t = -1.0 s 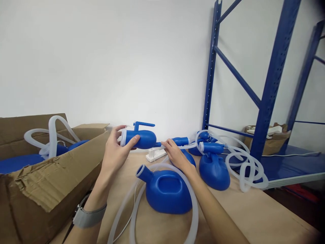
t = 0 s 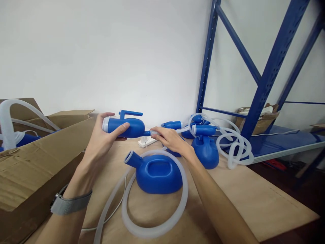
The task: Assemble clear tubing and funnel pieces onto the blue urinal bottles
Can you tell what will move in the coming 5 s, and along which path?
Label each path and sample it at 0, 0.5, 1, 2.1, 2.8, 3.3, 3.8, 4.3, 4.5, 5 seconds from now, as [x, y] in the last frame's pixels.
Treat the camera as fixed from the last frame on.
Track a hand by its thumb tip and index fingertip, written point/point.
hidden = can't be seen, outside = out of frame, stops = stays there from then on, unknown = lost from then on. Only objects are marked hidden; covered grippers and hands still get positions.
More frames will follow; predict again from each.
blue funnel with handle: [125, 127] [128, 127] [118, 121] [116, 122] [119, 123] [119, 123] [119, 125] [121, 125] [120, 125] [114, 121]
clear corrugated tube with cap: [150, 232] [151, 231] [183, 208] [180, 212] [184, 210] [185, 210] [183, 210] [187, 210] [189, 208] [188, 206]
left hand: [127, 123]/[115, 114] [135, 125]/[119, 117] [127, 119]/[108, 113] [123, 119]/[103, 111] [125, 122]/[107, 113] [123, 123]/[108, 113] [122, 129]/[108, 115] [124, 127]/[110, 117] [120, 122]/[111, 118] [113, 119]/[102, 114]
right hand: [152, 135]/[147, 132] [152, 135]/[149, 134] [166, 116]/[163, 115] [160, 121]/[154, 131] [150, 129]/[146, 140] [146, 129]/[145, 140] [142, 132]/[147, 143] [142, 131]/[146, 143] [141, 132]/[144, 144] [147, 126]/[139, 128]

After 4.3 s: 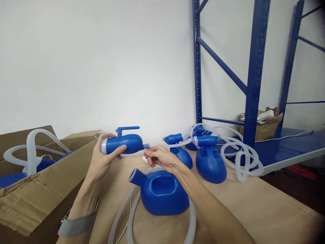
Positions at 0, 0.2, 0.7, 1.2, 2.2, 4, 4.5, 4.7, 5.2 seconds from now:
blue funnel with handle: [124, 144] [124, 144] [118, 142] [119, 143] [122, 142] [124, 144] [119, 142] [117, 140] [173, 164]
clear corrugated tube with cap: [192, 229] [194, 227] [192, 225] [191, 224] [192, 227] [197, 230] [193, 234] outside outside
left hand: [126, 146]/[115, 137] [123, 142]/[116, 139] [117, 140]/[108, 136] [119, 141]/[111, 136] [122, 141]/[114, 137] [121, 140]/[116, 140] [117, 139]/[111, 136] [117, 140]/[109, 134] [172, 177]/[174, 157]
right hand: [142, 149]/[147, 159] [141, 149]/[146, 160] [147, 143]/[140, 145] [145, 145]/[142, 153] [145, 145]/[145, 154] [141, 146]/[143, 157] [139, 156]/[137, 151] [145, 199]/[137, 184] outside

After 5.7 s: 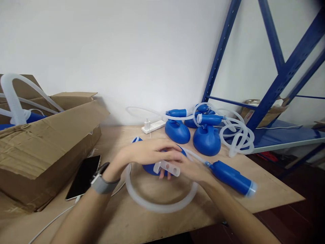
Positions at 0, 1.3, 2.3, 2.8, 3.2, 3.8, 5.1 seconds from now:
clear corrugated tube with cap: [160, 208] [158, 182] [145, 190] [145, 190] [144, 190] [146, 191] [143, 188]
left hand: [183, 156]/[189, 156] [137, 149]/[143, 134] [148, 140]/[145, 143] [147, 143]/[143, 142] [147, 142]/[139, 138] [148, 143]/[141, 140] [137, 152]/[140, 138]
right hand: [159, 164]/[159, 171] [157, 142]/[160, 143] [147, 144]/[151, 142] [147, 147]/[150, 142] [147, 147]/[147, 145] [147, 147]/[148, 141] [182, 148]/[181, 135]

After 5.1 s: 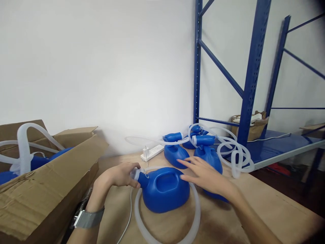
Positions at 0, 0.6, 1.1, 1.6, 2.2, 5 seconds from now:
blue urinal bottle: [165, 190] [165, 193] [163, 195] [165, 195] [160, 195] [111, 129]
blue funnel with handle: [216, 192] [232, 149] [263, 167] outside [181, 165] [87, 116]
clear corrugated tube with cap: [147, 236] [136, 203] [149, 201] [141, 217] [136, 212] [104, 173]
left hand: [139, 187]/[140, 169] [135, 188]/[138, 173] [139, 188]/[138, 172] [140, 187]/[137, 175] [138, 190]/[139, 173] [102, 138]/[91, 141]
right hand: [183, 176]/[180, 161] [235, 156]/[240, 143] unknown

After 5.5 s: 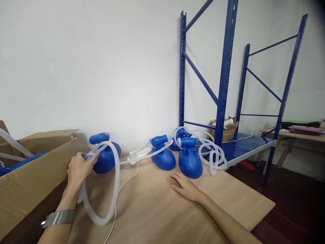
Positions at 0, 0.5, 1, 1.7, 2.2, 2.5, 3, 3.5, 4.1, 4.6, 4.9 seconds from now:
blue urinal bottle: [106, 159] [107, 165] [104, 166] stops
blue funnel with handle: [100, 138] [104, 145] [108, 144] stops
clear corrugated tube with cap: [112, 207] [93, 193] [74, 187] stops
blue urinal bottle: [164, 159] [160, 155] [165, 168] [175, 204] [178, 196] [172, 195] [168, 197] [169, 200] [169, 200] [168, 200] [168, 206]
blue funnel with handle: [159, 140] [158, 139] [161, 145] [171, 162] [169, 159] [159, 161] [156, 161] stops
clear corrugated tube with cap: [147, 156] [136, 170] [132, 183] [126, 198] [113, 194] hidden [130, 213] [132, 215] [133, 215] [125, 225] [123, 243]
left hand: [99, 151]/[88, 155] [98, 159]/[94, 161] [117, 179]/[119, 158] [104, 162]/[112, 155] [58, 151]/[66, 155] [136, 176]/[138, 165] [144, 167]/[144, 164] [141, 165]/[140, 166] [138, 164]/[137, 171] [136, 163]/[142, 159] [153, 169]/[151, 158]
right hand: [172, 184]/[169, 177] [162, 161]/[166, 149] [161, 171]/[162, 162] [175, 190]/[176, 178] [181, 181]/[177, 167] [178, 182]/[174, 172] [165, 169]/[170, 172] [167, 172]/[167, 173] [167, 169]/[169, 172] [168, 169]/[169, 173] [165, 177]/[163, 175]

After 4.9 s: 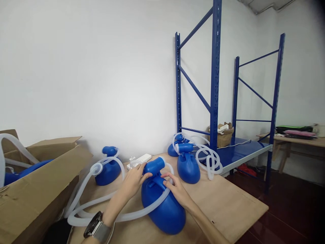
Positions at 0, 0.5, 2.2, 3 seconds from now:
blue urinal bottle: [165, 207] [158, 197] stops
blue funnel with handle: [154, 167] [130, 141] [136, 162] [134, 161]
clear corrugated tube with cap: [127, 217] [125, 219] [130, 223] [125, 223]
left hand: [152, 173]/[150, 164] [127, 149]/[120, 141] [136, 168]/[131, 166] [135, 165]/[129, 169]
right hand: [162, 181]/[161, 179] [161, 169]/[165, 160] unknown

